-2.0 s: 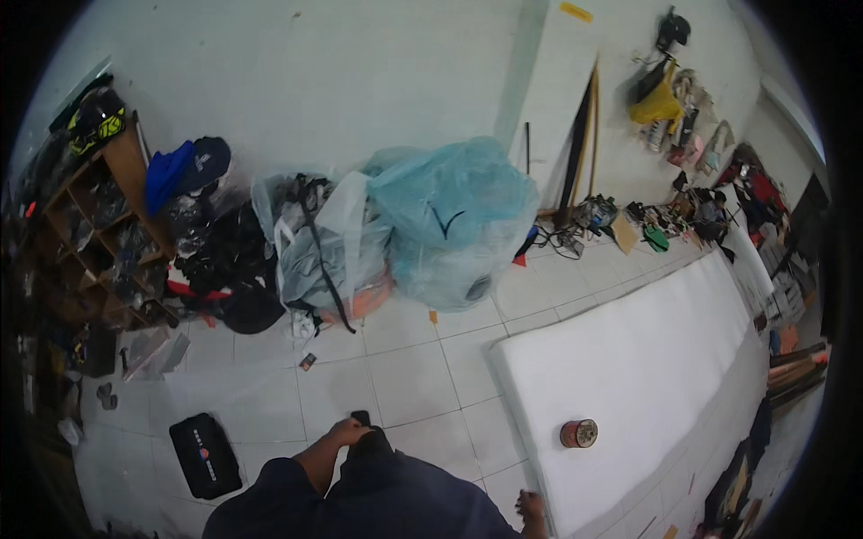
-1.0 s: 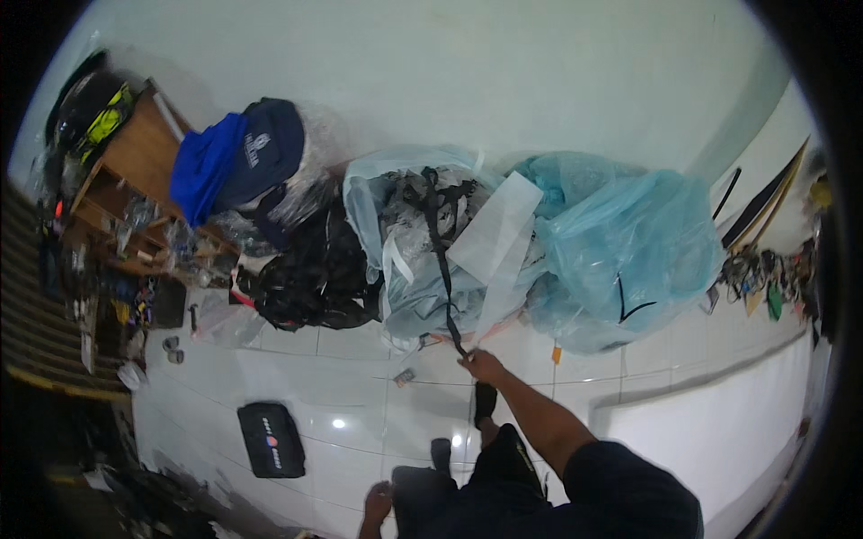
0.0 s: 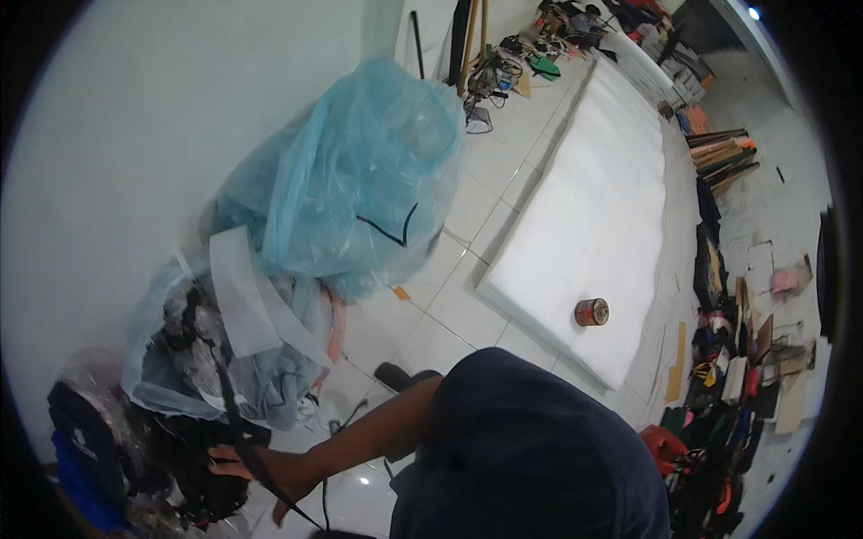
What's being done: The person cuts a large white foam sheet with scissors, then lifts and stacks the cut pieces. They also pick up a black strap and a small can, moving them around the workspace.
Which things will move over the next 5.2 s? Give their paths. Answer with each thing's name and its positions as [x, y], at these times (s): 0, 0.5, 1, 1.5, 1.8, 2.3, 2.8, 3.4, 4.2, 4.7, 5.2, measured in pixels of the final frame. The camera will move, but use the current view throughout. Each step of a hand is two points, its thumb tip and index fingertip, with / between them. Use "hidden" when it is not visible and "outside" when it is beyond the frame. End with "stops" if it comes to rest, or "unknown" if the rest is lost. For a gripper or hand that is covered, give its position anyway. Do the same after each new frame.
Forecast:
long black strap: [256, 465] [238, 347] [335, 394] [293, 466] [346, 420] [422, 367] [436, 355] [470, 326] [464, 338] [456, 290] [354, 342]
left hand: outside [239, 522]/[229, 511] [311, 525]/[306, 504] outside/[189, 529] [293, 510]/[284, 496] [396, 396]/[385, 391] [398, 311]/[390, 309] [461, 281]/[453, 281] [535, 320]/[523, 291] [571, 248]/[565, 253] [347, 297]/[334, 312]
right hand: [278, 520]/[216, 461] [228, 376]/[217, 378] outside [402, 491]/[402, 486] [488, 393]/[481, 398] [571, 341]/[563, 349] [565, 354]/[559, 362] [624, 333]/[616, 336] [634, 298]/[629, 298] [625, 320]/[624, 313] [635, 371]/[632, 376]

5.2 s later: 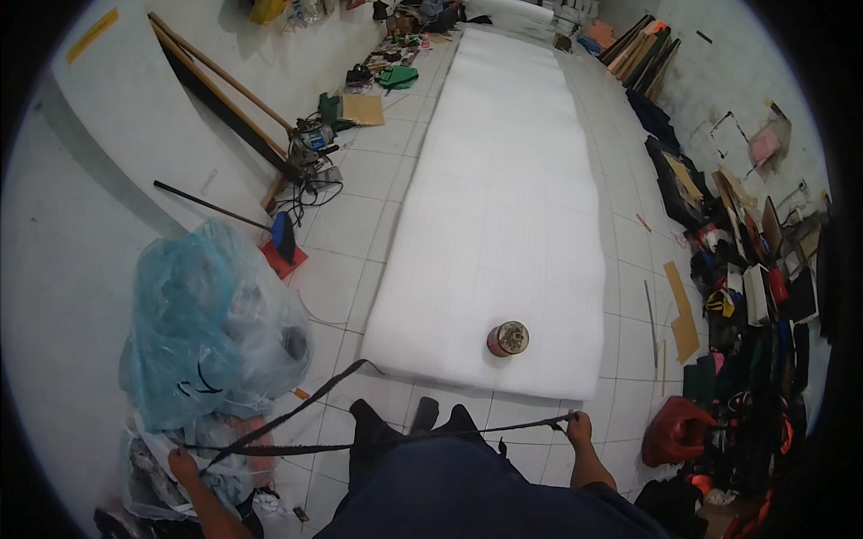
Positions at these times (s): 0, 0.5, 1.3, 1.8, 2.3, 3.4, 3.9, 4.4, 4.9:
long black strap: [270, 450] [341, 409] [322, 424] [271, 423] [267, 415] [262, 365] [279, 367] [302, 380] [309, 370]
left hand: [178, 447]/[181, 455] [398, 422]/[379, 390] [317, 453]/[314, 459] [254, 457]/[252, 464] [254, 442]/[251, 443] [299, 401]/[306, 393] [286, 393]/[291, 394] [265, 403]/[265, 406] [264, 405]/[264, 408]
right hand: [569, 412]/[570, 418] [424, 417]/[414, 406] [506, 406]/[512, 407] [436, 376]/[438, 383] [465, 403]/[463, 411] [289, 388]/[298, 385] [318, 380]/[324, 391] [431, 422]/[442, 427] [437, 418]/[444, 422]

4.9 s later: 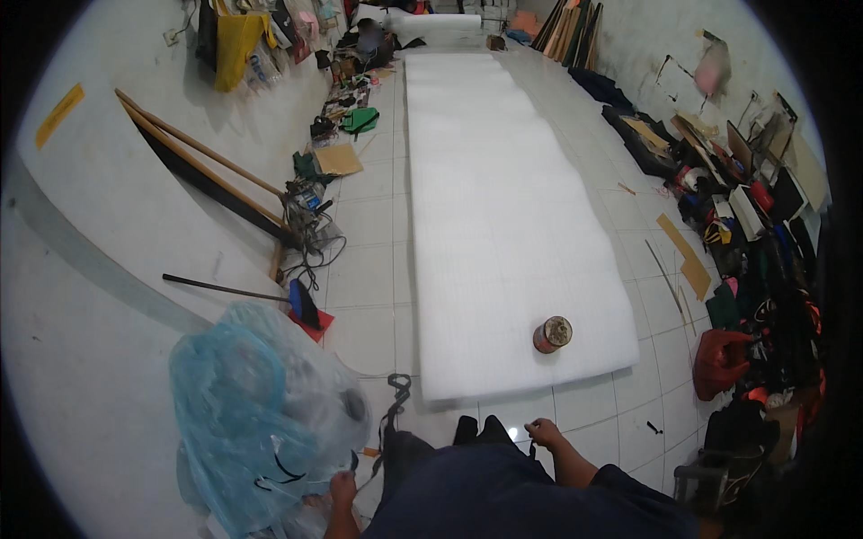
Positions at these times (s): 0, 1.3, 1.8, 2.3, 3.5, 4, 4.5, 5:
long black strap: [386, 424] [321, 261] [342, 213] [340, 145] [362, 83] [362, 73] [367, 87] [369, 87]
left hand: [351, 473]/[351, 477] [307, 245]/[308, 251] [341, 212]/[338, 221] [340, 143]/[339, 149] [364, 81]/[364, 84] [374, 73]/[374, 76] [391, 71]/[391, 74] [393, 67]/[393, 70]
right hand: [525, 426]/[530, 428] [462, 271]/[466, 281] [475, 184]/[482, 191] [436, 126]/[440, 132] [418, 67]/[421, 70] [402, 65]/[405, 67] [380, 92]/[381, 93] [375, 96]/[376, 96]

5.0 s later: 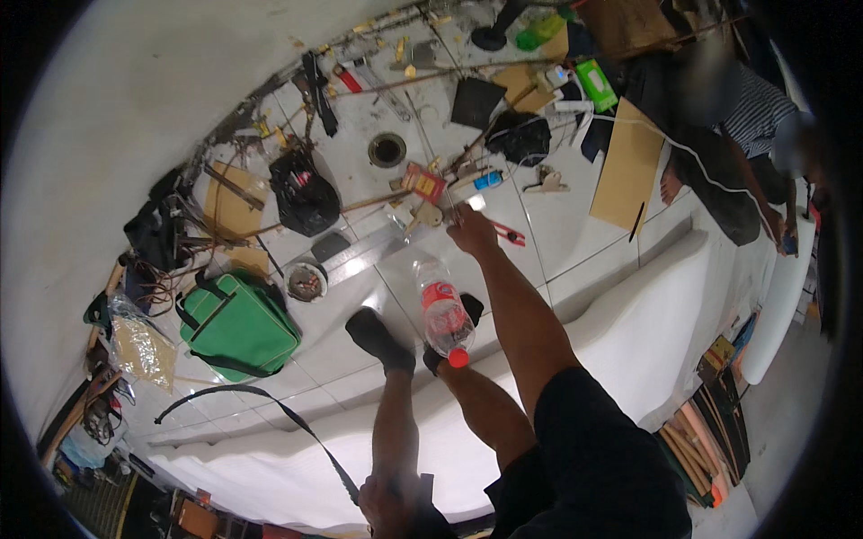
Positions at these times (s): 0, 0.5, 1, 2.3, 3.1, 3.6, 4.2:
long black strap: [270, 398] [238, 425] [190, 529] outside outside outside outside
thin metal ruler: [378, 249] [533, 262] [494, 505] outside outside outside [187, 526]
left hand: [413, 482]/[391, 479] [407, 480]/[392, 473] outside/[349, 532] outside outside outside outside
right hand: [448, 220]/[459, 217] [567, 319]/[572, 314] [548, 496]/[560, 479] outside outside outside [180, 528]/[180, 517]

